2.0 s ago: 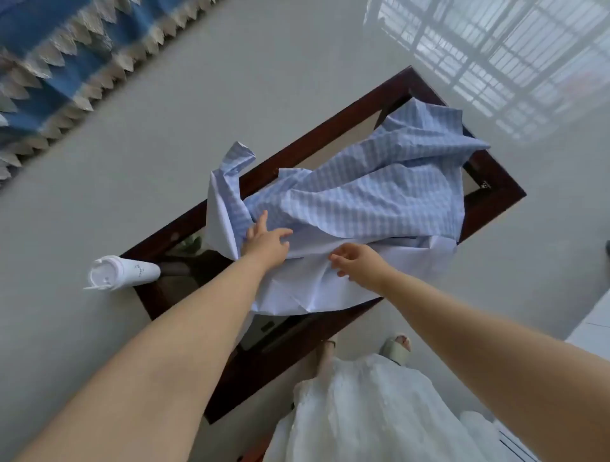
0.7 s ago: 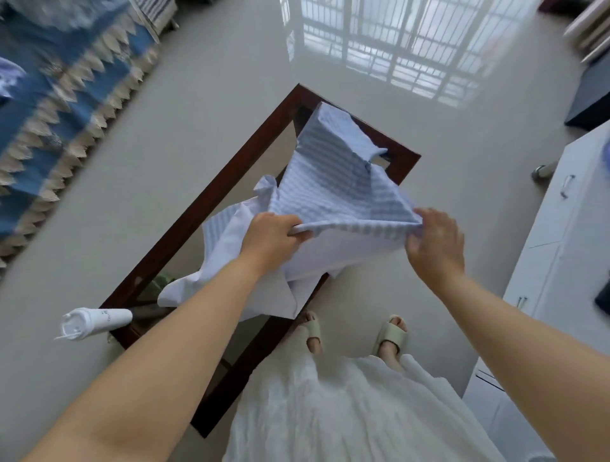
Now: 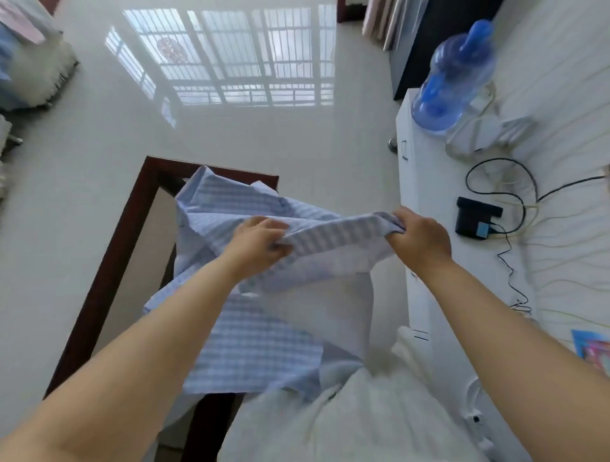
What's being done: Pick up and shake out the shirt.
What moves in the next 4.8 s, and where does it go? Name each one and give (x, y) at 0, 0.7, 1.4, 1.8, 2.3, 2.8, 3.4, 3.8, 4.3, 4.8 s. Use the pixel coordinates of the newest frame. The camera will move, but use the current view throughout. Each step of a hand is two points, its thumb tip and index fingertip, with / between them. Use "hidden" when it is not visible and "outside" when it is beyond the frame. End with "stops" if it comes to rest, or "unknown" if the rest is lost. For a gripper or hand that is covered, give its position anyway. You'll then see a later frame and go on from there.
light blue checked shirt: (276, 286) (274, 293) (229, 294) (233, 297) (277, 259) (323, 265) (406, 279) (441, 272) (382, 273) (381, 261)
left hand: (290, 244)/(279, 249) (325, 284)/(329, 277) (282, 233)/(272, 235) (296, 263)/(284, 257) (364, 232)/(363, 234) (285, 310)/(289, 316) (460, 227)/(467, 225) (409, 285)/(400, 282) (392, 214)/(402, 208) (309, 264)/(308, 271)
right hand: (391, 223)/(395, 229) (413, 214)/(420, 247) (312, 209)/(314, 233) (306, 188)/(307, 197) (380, 274)/(376, 271) (469, 169)/(471, 182) (458, 261)/(447, 221) (491, 214)/(506, 226) (397, 247)/(395, 182) (439, 199)/(451, 210)

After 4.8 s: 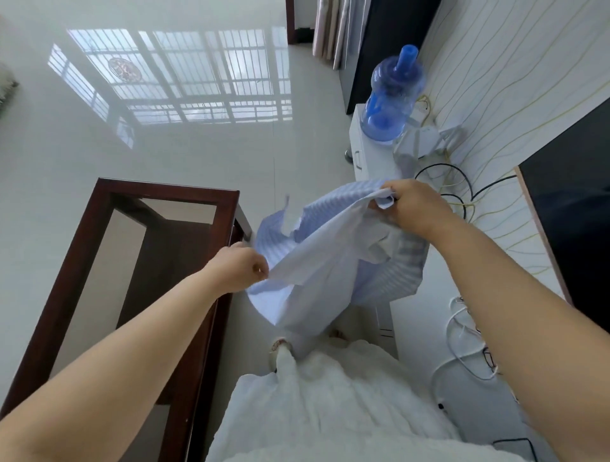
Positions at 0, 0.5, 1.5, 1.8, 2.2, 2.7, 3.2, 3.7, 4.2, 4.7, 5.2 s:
light blue checked shirt: (329, 262) (302, 260) (314, 260) (330, 232) (296, 228) (286, 262) (279, 289) (270, 297) (267, 292) (252, 281) (246, 253)
left hand: (264, 271)/(264, 278) (275, 204)/(290, 198) (246, 228)/(232, 231) (199, 204)/(185, 207) (195, 171)/(198, 154) (257, 166)/(261, 205) (246, 216)/(260, 217) (227, 212)/(257, 212) (228, 229)/(248, 222) (150, 159)/(170, 177) (79, 114)/(102, 133)
right hand: (371, 202)/(381, 211) (312, 253)/(316, 185) (347, 196)/(352, 202) (400, 142)/(409, 159) (383, 150)/(391, 129) (303, 171)/(285, 172) (264, 221)/(278, 226) (238, 222)/(253, 205) (229, 238)/(258, 222) (221, 233)/(208, 219) (295, 165)/(312, 174)

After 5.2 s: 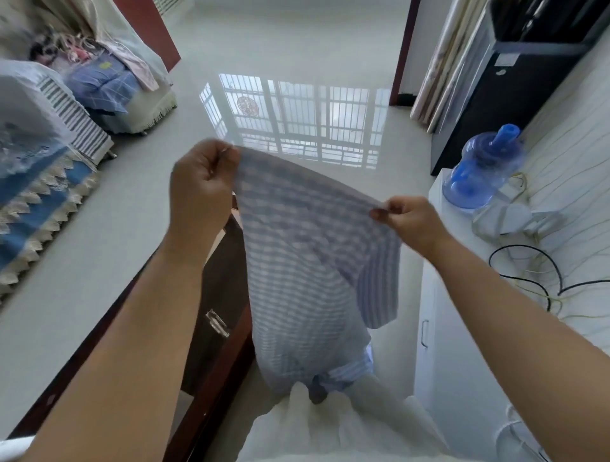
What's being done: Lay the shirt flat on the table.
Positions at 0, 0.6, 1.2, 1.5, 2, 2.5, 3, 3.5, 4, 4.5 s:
light blue checked shirt: (310, 271) (345, 274) (348, 301) (350, 299) (346, 279) (350, 302) (334, 301) (335, 296) (353, 318) (349, 262)
left hand: (237, 149)/(245, 163) (258, 159)/(263, 165) (250, 182)/(257, 187) (251, 183)/(255, 190) (233, 121)/(244, 139) (260, 172)/(269, 191) (244, 181)/(247, 204) (278, 187)/(265, 177) (362, 265)/(340, 261) (394, 146)/(384, 147)
right hand: (369, 212)/(381, 223) (411, 226)/(427, 240) (392, 291)/(422, 292) (409, 257)/(427, 274) (403, 272)/(445, 278) (411, 279)/(441, 290) (392, 283)/(418, 297) (378, 258)/(398, 277) (348, 245)/(361, 260) (396, 255)/(414, 238)

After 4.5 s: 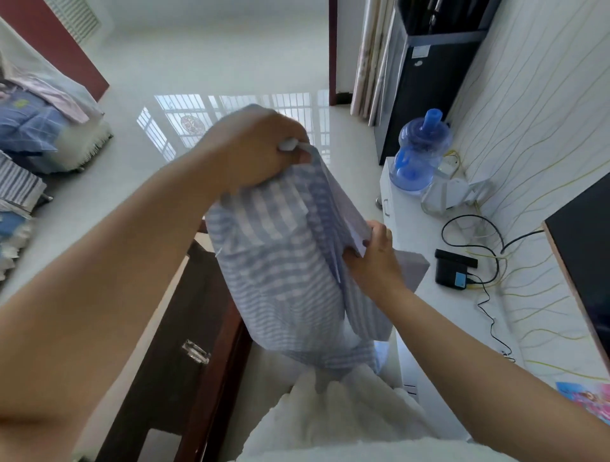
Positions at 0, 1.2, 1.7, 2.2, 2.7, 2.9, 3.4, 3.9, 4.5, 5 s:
light blue checked shirt: (300, 262) (317, 241) (309, 254) (296, 264) (286, 263) (275, 263) (260, 265) (259, 275) (259, 279) (282, 263)
left hand: (313, 146)/(307, 149) (202, 151)/(207, 158) (215, 144)/(216, 158) (222, 152)/(216, 171) (203, 159)/(199, 179) (180, 170)/(172, 182) (154, 186)/(162, 192) (168, 204)/(164, 209) (137, 223)/(131, 220) (138, 217)/(136, 213)
right hand: (345, 247)/(360, 228) (372, 182)/(401, 168) (397, 226)/(413, 207) (390, 279)/(411, 282) (395, 252)/(409, 267) (389, 260)/(398, 269) (366, 258)/(366, 271) (323, 321)/(323, 327) (342, 285)/(347, 294) (427, 202)/(421, 194)

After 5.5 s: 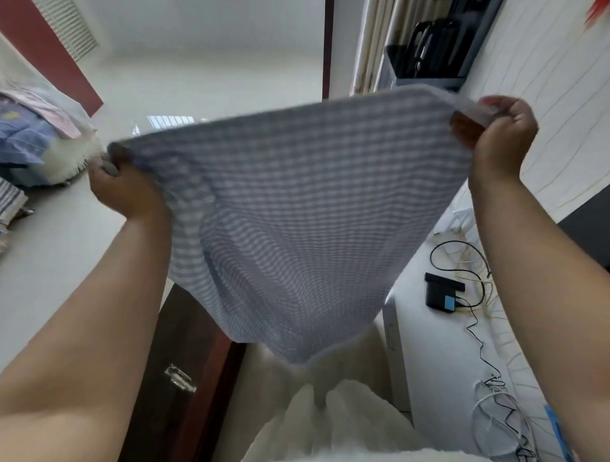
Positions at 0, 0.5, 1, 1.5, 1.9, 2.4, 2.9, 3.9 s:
light blue checked shirt: (300, 214) (306, 208) (332, 204) (335, 253) (317, 279) (311, 256) (313, 279) (319, 290)
left hand: (120, 158)/(114, 172) (123, 134)/(120, 156) (207, 67)/(200, 105) (321, 79)/(310, 115) (326, 158)/(330, 168) (199, 124)/(196, 115) (310, 171)/(315, 169) (326, 198)/(330, 189)
right hand: (493, 130)/(481, 107) (498, 101)/(495, 113) (513, 137)/(500, 151) (339, 159)/(325, 157) (306, 197)/(305, 186) (377, 166)/(364, 142) (323, 210)/(307, 189) (312, 187)/(322, 189)

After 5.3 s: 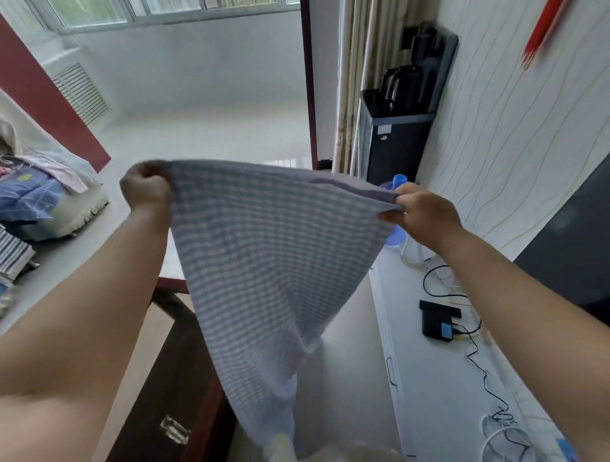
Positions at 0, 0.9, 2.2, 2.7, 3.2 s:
light blue checked shirt: (272, 267) (278, 281) (279, 310) (274, 272) (280, 224)
left hand: (158, 185)/(173, 166) (161, 198)/(165, 174) (225, 231)/(212, 208) (192, 199)/(197, 202) (213, 156)/(218, 147)
right hand: (380, 211)/(389, 208) (396, 209)/(400, 193) (363, 239)/(373, 247) (360, 196)/(359, 194) (352, 158)/(351, 159)

